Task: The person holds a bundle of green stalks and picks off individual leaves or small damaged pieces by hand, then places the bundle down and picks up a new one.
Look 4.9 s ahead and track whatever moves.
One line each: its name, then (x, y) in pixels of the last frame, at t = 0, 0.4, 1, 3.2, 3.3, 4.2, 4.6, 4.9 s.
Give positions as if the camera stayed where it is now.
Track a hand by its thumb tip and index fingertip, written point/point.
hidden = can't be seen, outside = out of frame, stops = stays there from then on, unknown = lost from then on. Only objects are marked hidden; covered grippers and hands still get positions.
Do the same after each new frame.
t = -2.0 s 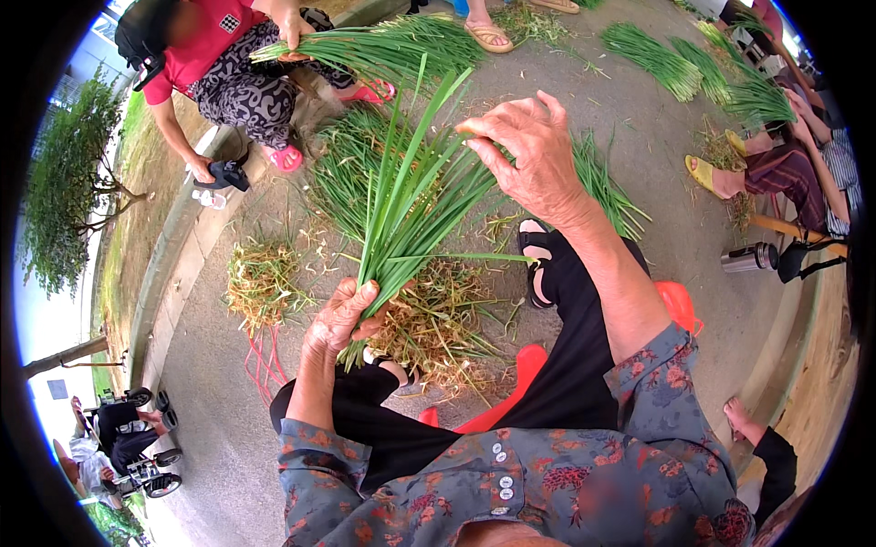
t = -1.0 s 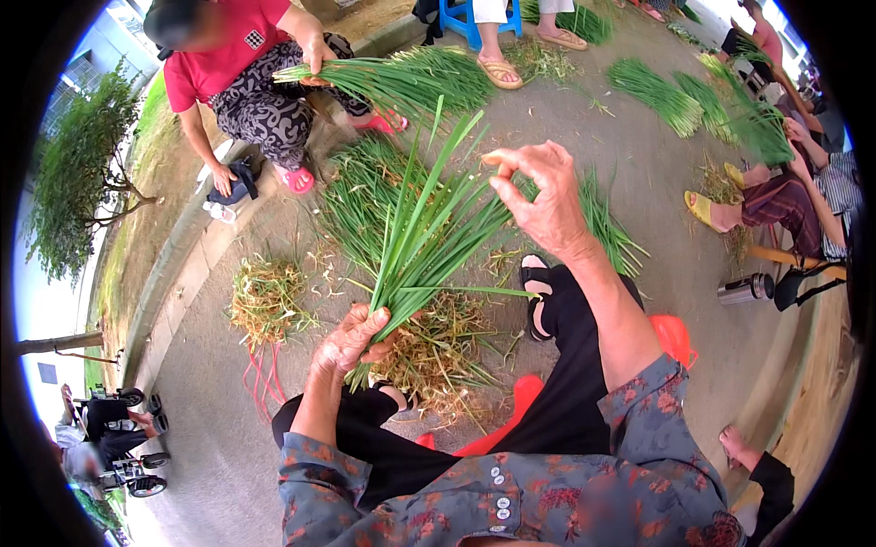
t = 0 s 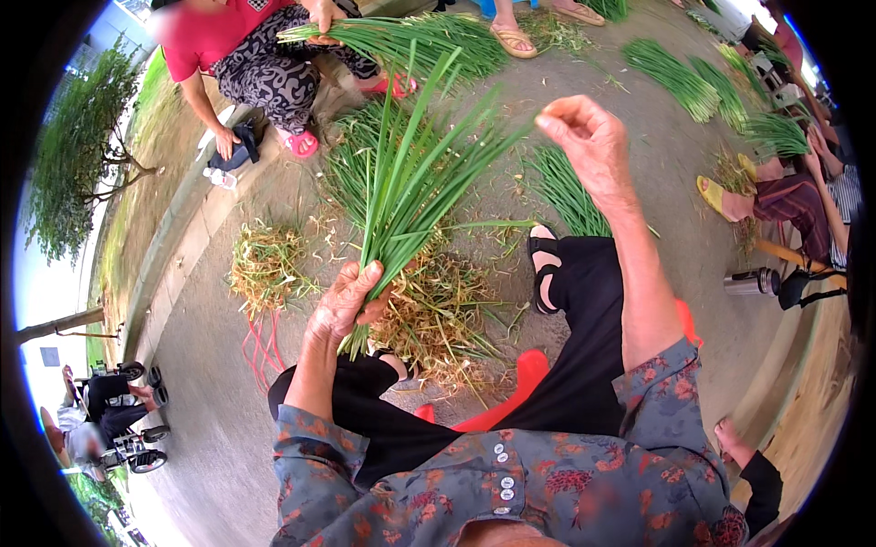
left hand: (373, 263)/(398, 279) (366, 254)/(389, 272) (363, 265)/(401, 271) (368, 276)/(392, 278) (367, 276)/(392, 276) (360, 275)/(377, 284) stops
right hand: (546, 111)/(541, 117) (502, 195)/(515, 218) (563, 118)/(568, 150) (539, 120)/(523, 151) (533, 125)/(520, 151) (538, 139)/(535, 131) (554, 129)/(547, 113) (589, 111)/(588, 98)

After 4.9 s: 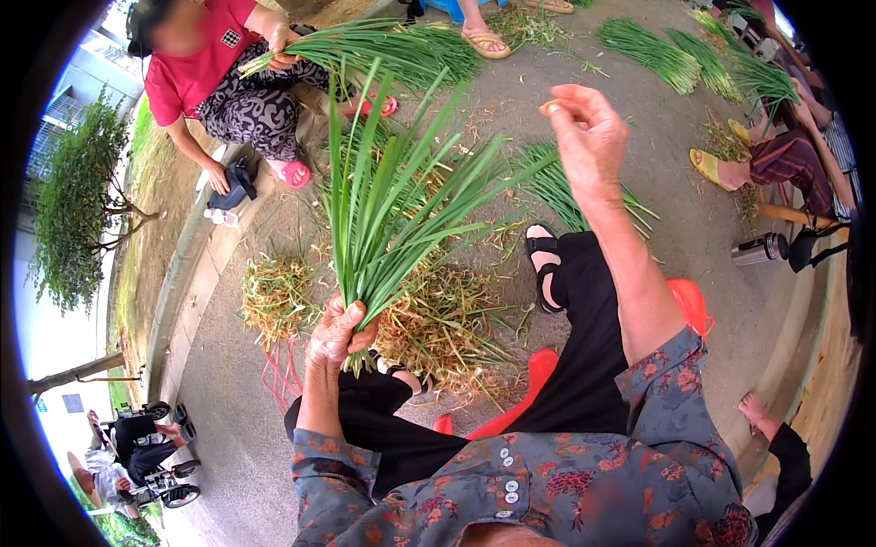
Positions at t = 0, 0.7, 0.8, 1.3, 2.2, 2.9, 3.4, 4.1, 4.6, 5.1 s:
bundle of green chive stalks: (379, 242) (355, 220) (356, 219) (369, 225) (374, 229) (367, 230) (372, 222) stops
left hand: (356, 304)/(372, 310) (327, 297)/(368, 289) (326, 296)/(368, 289) (349, 293)/(391, 288) (366, 286)/(406, 283) (359, 289)/(404, 281) (361, 284)/(401, 281) stops
right hand: (553, 108)/(551, 94) (540, 111)/(534, 106) (537, 112)/(531, 108) (525, 122)/(519, 120) (478, 130)/(483, 126) (482, 131)/(482, 124) (476, 131)/(481, 127) (476, 134)/(478, 129) (478, 132)/(481, 129) (478, 123)/(485, 124)

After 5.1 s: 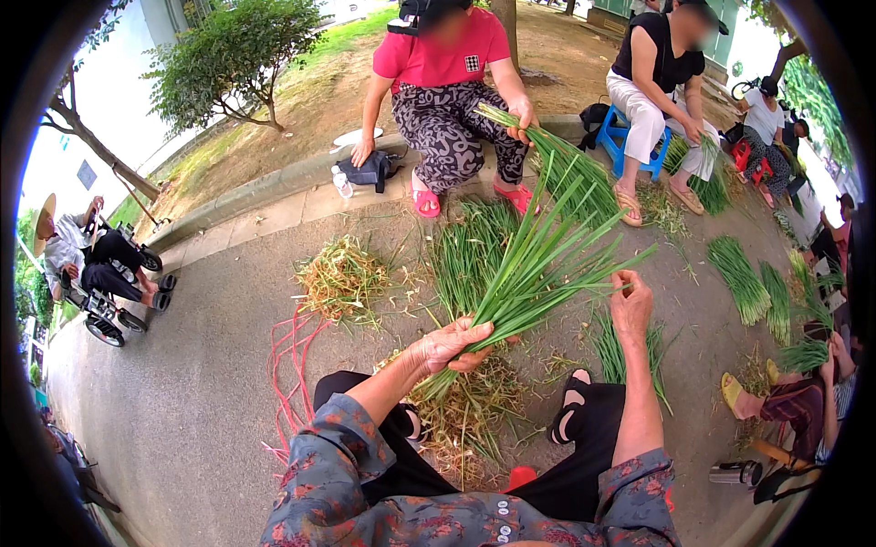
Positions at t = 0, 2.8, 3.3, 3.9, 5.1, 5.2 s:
bundle of green chive stalks: (524, 290) (521, 272) (521, 273) (515, 272) stops
left hand: (489, 323)/(509, 341) (488, 314)/(511, 331) (485, 316)/(510, 330) (482, 312)/(506, 325) stops

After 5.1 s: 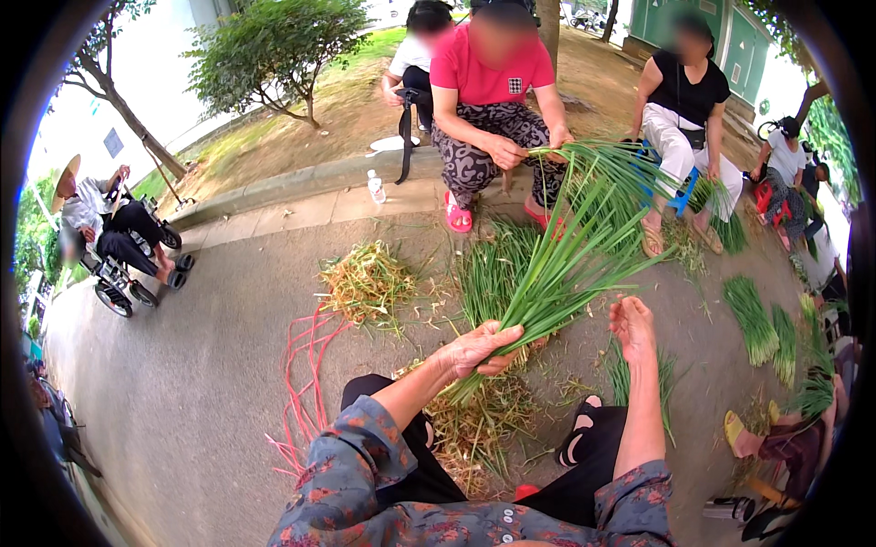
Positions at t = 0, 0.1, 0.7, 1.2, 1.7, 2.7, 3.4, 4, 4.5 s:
left hand: (520, 326)/(537, 341) (520, 327)/(537, 341) (524, 327)/(534, 343) (513, 325)/(518, 343) (518, 325)/(505, 344) (529, 325)/(533, 342) (526, 320)/(529, 345) stops
right hand: (625, 295)/(621, 300) (625, 294)/(620, 300) (629, 298)/(625, 301) (634, 290)/(625, 300) (640, 289)/(630, 300) (646, 289)/(638, 300) stops

